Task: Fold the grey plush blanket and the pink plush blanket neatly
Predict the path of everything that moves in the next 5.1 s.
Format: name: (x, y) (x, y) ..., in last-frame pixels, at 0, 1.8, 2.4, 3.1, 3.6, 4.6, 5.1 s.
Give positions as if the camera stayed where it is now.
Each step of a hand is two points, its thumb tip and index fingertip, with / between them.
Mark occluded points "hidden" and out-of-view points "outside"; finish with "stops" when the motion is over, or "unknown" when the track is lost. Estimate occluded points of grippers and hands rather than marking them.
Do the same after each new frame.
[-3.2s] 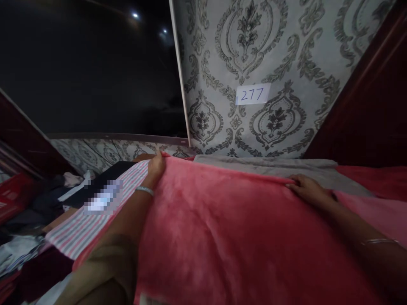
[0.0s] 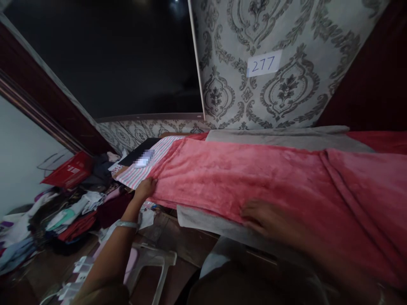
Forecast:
pink plush blanket: (286, 191) (284, 176) (285, 184) (288, 190) (297, 192) stops
right hand: (243, 217)/(243, 222) (211, 206)/(203, 194) (212, 213)/(202, 200) (244, 185)/(240, 171) (324, 236)/(315, 234) (310, 238)/(289, 225) (314, 242)/(291, 226)

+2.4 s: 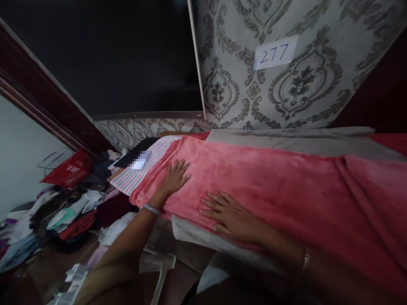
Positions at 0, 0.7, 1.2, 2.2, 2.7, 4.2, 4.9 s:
pink plush blanket: (296, 199) (299, 206) (314, 216) (308, 209) (308, 210) (301, 206) (308, 207)
left hand: (188, 176)/(188, 165) (212, 192)/(213, 176) (254, 241)/(259, 238) (274, 252)/(284, 252) (270, 213)/(287, 198) (271, 158)/(264, 151) (283, 168)/(279, 157)
right hand: (210, 231)/(199, 214) (248, 197)/(243, 180) (350, 278)/(338, 273) (328, 271)/(302, 252) (333, 277)/(304, 255) (328, 275)/(300, 252) (331, 276)/(305, 256)

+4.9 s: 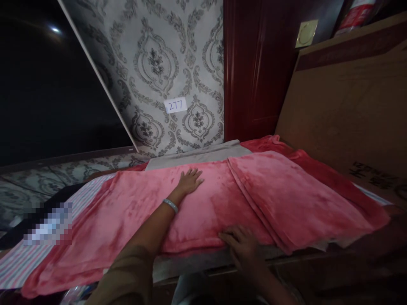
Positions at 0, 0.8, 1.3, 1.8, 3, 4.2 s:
pink plush blanket: (219, 201) (217, 204) (217, 203) (218, 199) hidden (239, 200)
left hand: (203, 179)/(201, 172) (131, 194)/(130, 191) (93, 215)/(90, 221) (89, 223)/(86, 229) unknown
right hand: (235, 243)/(219, 237) (231, 245)/(218, 239) (190, 207)/(187, 192) (187, 200)/(185, 191) (196, 182)/(193, 177) (207, 219)/(201, 202)

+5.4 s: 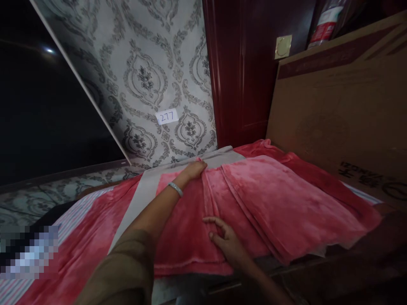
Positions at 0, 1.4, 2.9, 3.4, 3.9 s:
pink plush blanket: (240, 208) (236, 207) (233, 205) (231, 209) (242, 206)
left hand: (202, 173)/(206, 173) (199, 256)/(202, 230) (219, 255)/(225, 243) (228, 265)/(227, 249) (214, 260)/(218, 244)
right hand: (207, 235)/(203, 221) (228, 224)/(229, 220) (209, 183)/(208, 171) (208, 174)/(205, 166) (203, 175)/(203, 166)

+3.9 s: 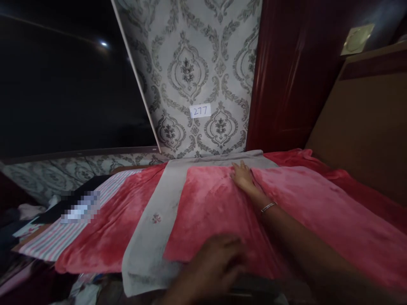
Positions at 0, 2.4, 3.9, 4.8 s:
left hand: (245, 261)/(248, 246) (190, 190)/(184, 186) (186, 200)/(180, 190) (187, 200)/(180, 190)
right hand: (230, 173)/(231, 164) (225, 183)/(227, 177) (279, 191)/(269, 181) (295, 241)/(275, 211)

